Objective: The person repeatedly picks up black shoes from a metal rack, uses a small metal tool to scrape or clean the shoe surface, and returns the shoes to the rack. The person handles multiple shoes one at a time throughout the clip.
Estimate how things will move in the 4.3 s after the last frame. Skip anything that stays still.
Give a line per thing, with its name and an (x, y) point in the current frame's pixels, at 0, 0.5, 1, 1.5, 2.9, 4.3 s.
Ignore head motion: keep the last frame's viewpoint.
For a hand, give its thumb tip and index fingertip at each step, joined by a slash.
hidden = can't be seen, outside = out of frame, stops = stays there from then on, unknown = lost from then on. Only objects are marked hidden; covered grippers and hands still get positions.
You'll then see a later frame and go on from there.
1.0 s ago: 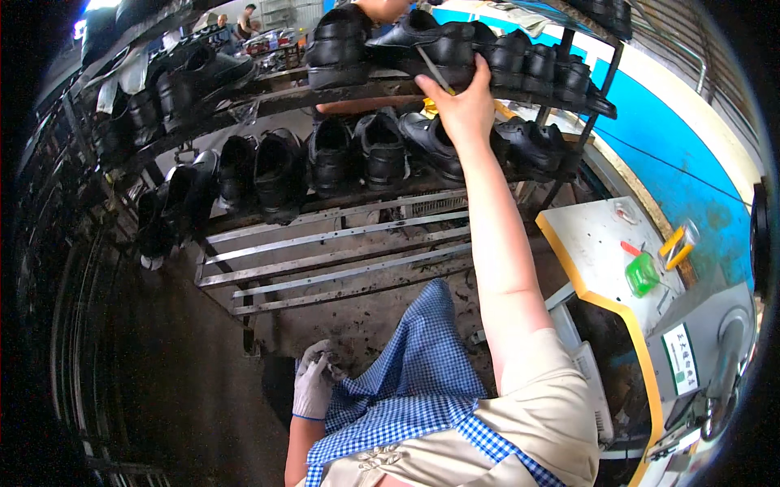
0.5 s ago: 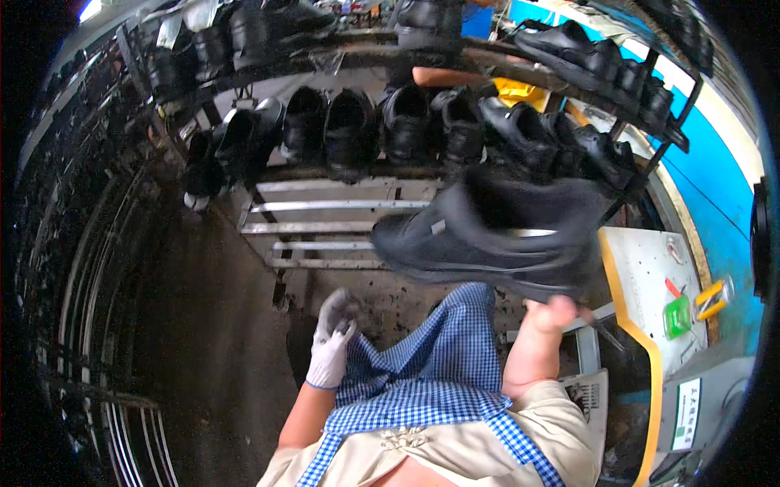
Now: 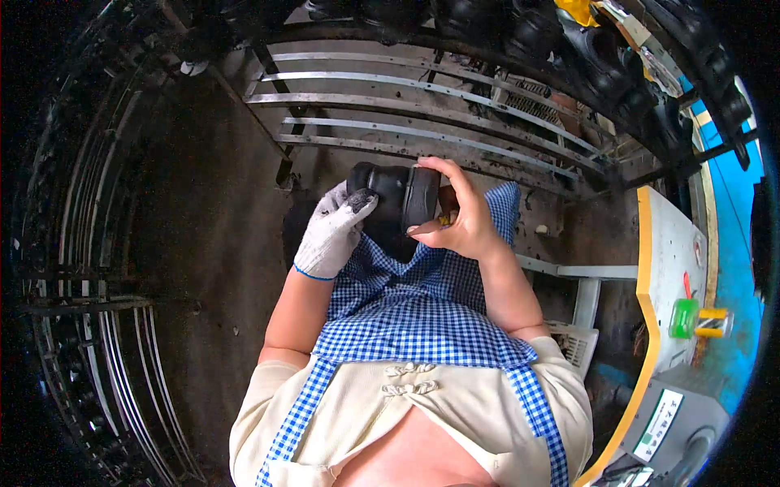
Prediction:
black leather shoe: (392, 205) (366, 164) (383, 169) (368, 206) (360, 240) (364, 244)
small metal scraping tool: (445, 219) (465, 180) hidden hidden (386, 204) (409, 199)
left hand: (370, 195)/(379, 181) (411, 241)/(409, 229) (323, 203)/(290, 162) (332, 197)/(296, 155) (369, 236)/(353, 178) (375, 240)/(364, 183)
right hand: (417, 229)/(427, 158) (452, 192)/(429, 192) (460, 200)/(419, 190) (411, 234)/(400, 226) (418, 217)/(394, 198) (444, 213)/(423, 198)

